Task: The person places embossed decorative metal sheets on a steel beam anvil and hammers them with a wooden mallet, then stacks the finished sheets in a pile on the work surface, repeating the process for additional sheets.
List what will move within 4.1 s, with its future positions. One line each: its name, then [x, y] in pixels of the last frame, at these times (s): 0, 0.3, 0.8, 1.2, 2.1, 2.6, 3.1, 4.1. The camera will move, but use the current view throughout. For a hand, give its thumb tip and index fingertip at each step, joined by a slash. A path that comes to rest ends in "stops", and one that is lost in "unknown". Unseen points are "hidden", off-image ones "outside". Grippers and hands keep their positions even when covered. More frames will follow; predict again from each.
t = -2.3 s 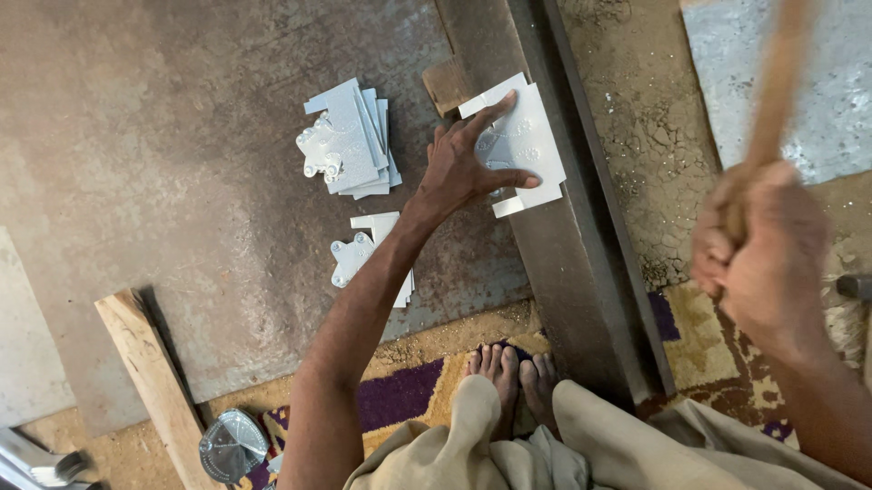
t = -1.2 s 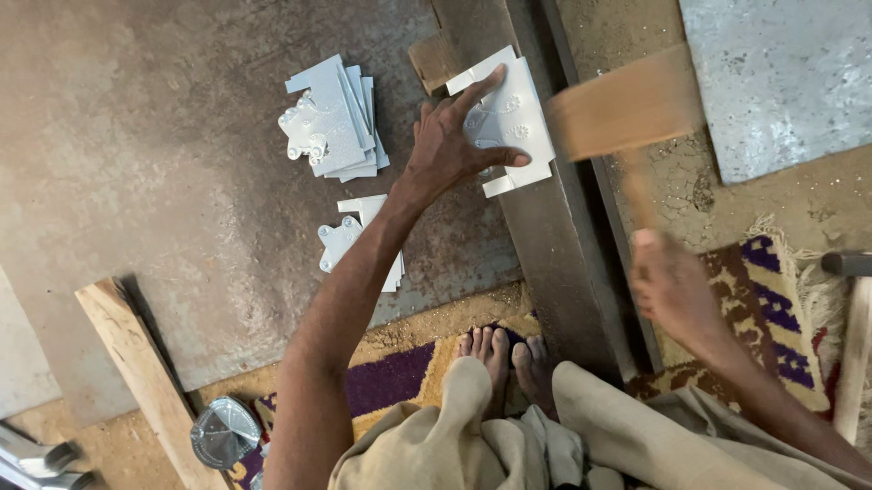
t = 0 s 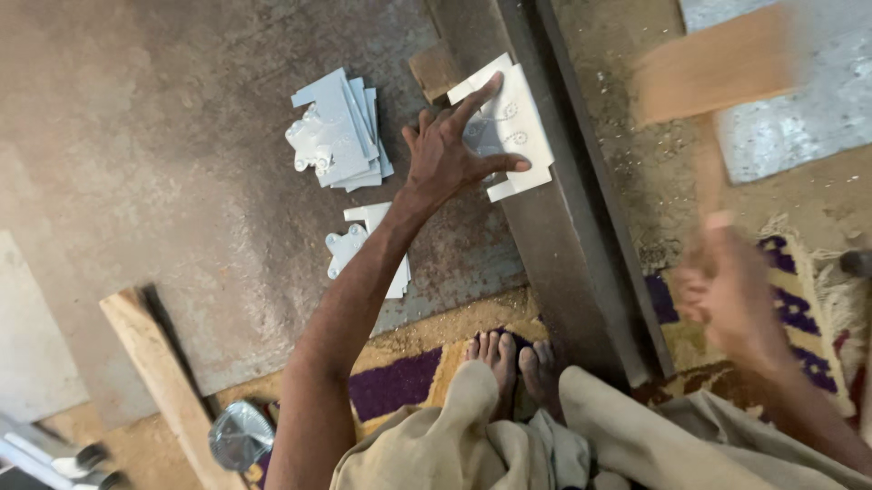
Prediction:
wooden mallet: [708, 112] [641, 149] [757, 45] [625, 110] [723, 43] [643, 94] [824, 142] [716, 16]
right hand: [707, 228]/[685, 263] [695, 220]/[666, 261] [677, 165]/[651, 203] [628, 203]/[633, 224] [737, 185]/[696, 219] [645, 203]/[642, 225] [755, 255]/[724, 263] [697, 156]/[660, 189]

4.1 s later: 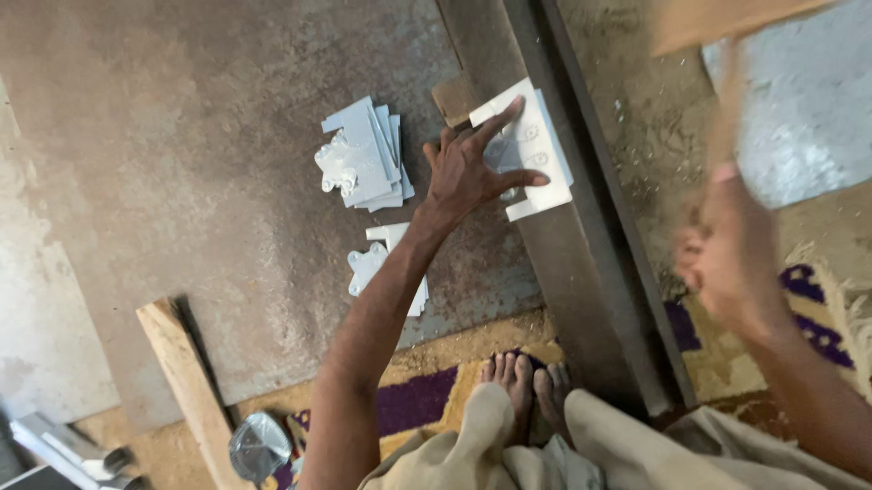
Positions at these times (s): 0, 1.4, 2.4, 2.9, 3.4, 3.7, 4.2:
wooden mallet: [733, 54] [675, 108] [644, 150] [710, 127] [823, 240] [801, 191] [640, 162]
left hand: [542, 196]/[517, 111] [540, 173]/[516, 102] stops
right hand: [717, 187]/[679, 219] [723, 218]/[702, 258] [676, 247]/[670, 272] [734, 251]/[713, 288] [814, 217]/[766, 262] [791, 176]/[741, 228] [694, 243]/[675, 270]

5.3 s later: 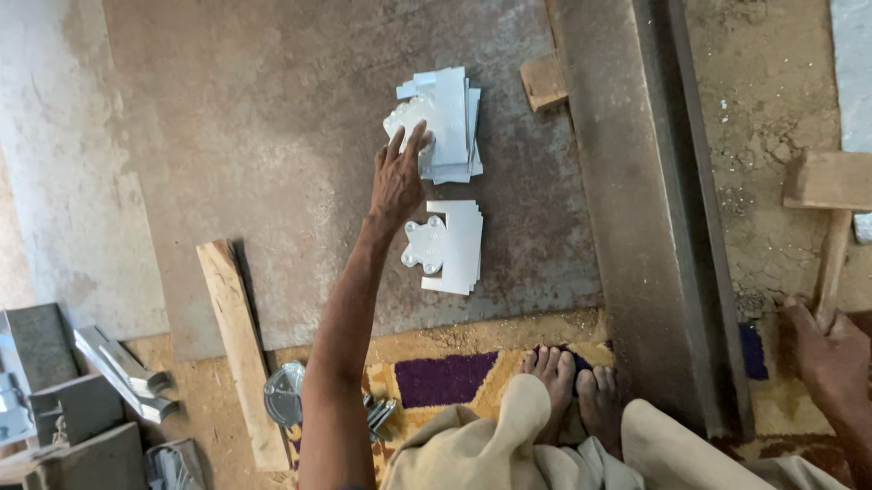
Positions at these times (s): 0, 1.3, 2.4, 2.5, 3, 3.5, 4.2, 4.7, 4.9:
wooden mallet: [839, 215] [846, 219] [834, 170] [795, 163] [756, 167] [812, 143] [732, 195] [758, 232] outside
embossed metal sheet: [446, 246] [525, 191] [628, 180] [626, 179] stops
left hand: [413, 171]/[423, 117] [499, 191]/[491, 174] [625, 213]/[620, 129] [629, 232]/[620, 131] [632, 233]/[616, 130] [626, 230]/[618, 125] stops
right hand: [790, 304]/[794, 313] [792, 308]/[801, 335] [827, 261]/[791, 299] [802, 263]/[771, 302] [770, 262]/[751, 305] [825, 268]/[781, 303] [739, 289]/[732, 315] [817, 366]/[794, 389] [856, 344]/[812, 357]

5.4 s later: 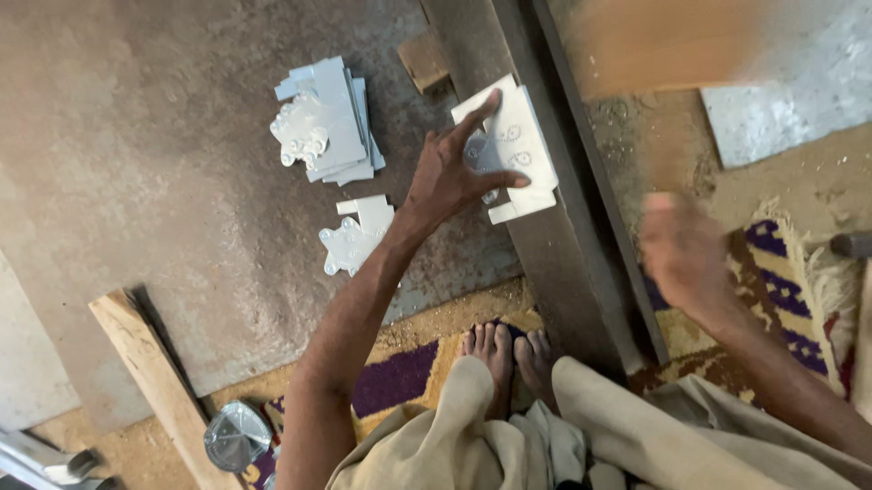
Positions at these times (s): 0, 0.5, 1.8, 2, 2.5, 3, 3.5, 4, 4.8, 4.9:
wooden mallet: [668, 88] [631, 111] [657, 106] [823, 154] [633, 58] [774, 95] [701, 108] [600, 155] [593, 74] [642, 64]
embossed metal sheet: [505, 150] [504, 148] [497, 131] [498, 131] [498, 130] stops
left hand: [523, 192]/[494, 94] [523, 192]/[494, 97] [518, 173]/[483, 76] [522, 179]/[490, 81] [520, 176]/[488, 83] [521, 176]/[488, 80] [518, 176]/[485, 84] [517, 171]/[487, 78] [522, 173]/[489, 74] [521, 168]/[488, 69]
right hand: [669, 207]/[660, 224] [628, 215]/[633, 234] [684, 214]/[661, 255] [731, 184]/[692, 210] [660, 172]/[641, 209] [676, 231]/[663, 247] [685, 219]/[660, 255] [617, 246]/[624, 264] [648, 195]/[642, 214] [647, 196]/[645, 206]

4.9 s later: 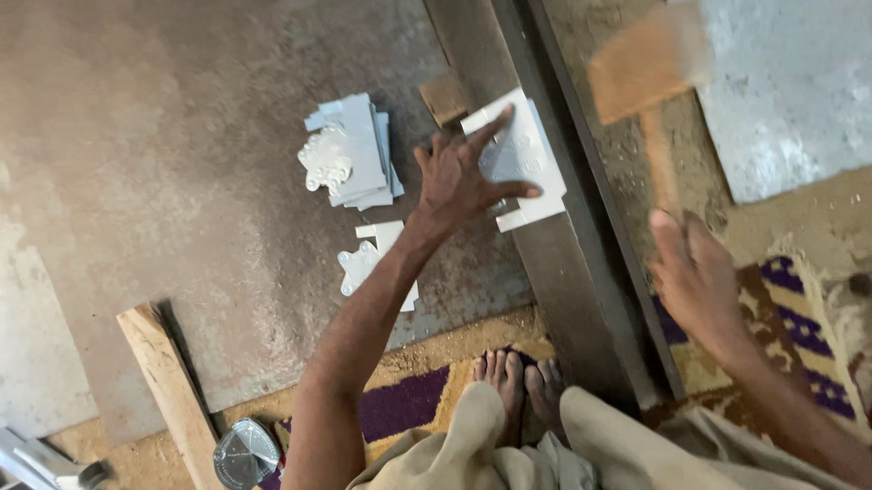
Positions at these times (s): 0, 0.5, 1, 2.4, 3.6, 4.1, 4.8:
wooden mallet: [651, 109] [857, 314] [832, 294] [641, 141] [799, 76] [794, 89] [665, 154]
right hand: [659, 232]/[657, 242] [838, 293]/[791, 316] [753, 276]/[712, 314] [638, 245]/[638, 265] [693, 211]/[677, 254] [767, 246]/[736, 279] [703, 239]/[691, 284]

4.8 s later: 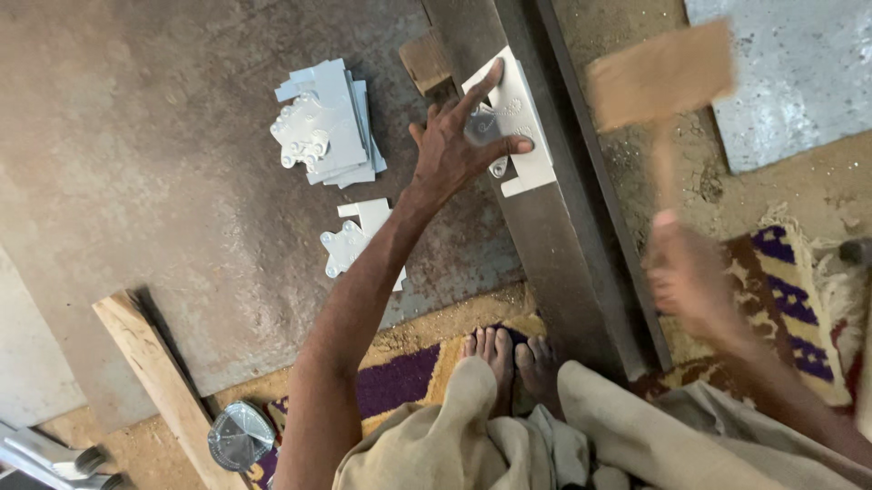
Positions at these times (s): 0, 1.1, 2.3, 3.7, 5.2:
wooden mallet: [662, 120] [659, 151] [705, 188] [710, 182] [611, 116]
embossed metal sheet: [508, 124] [510, 121] [310, 123] stops
embossed metal sheet: [360, 242] [360, 242] [363, 247] [504, 144] [504, 146]
left hand: [526, 159]/[497, 77] [527, 156]/[498, 68] [407, 258]/[314, 234] [489, 140]/[444, 118] [530, 197]/[502, 92]
right hand: [698, 210]/[683, 257] [656, 250]/[650, 283] [690, 272]/[696, 291] [685, 267]/[690, 289] [651, 199]/[644, 241]

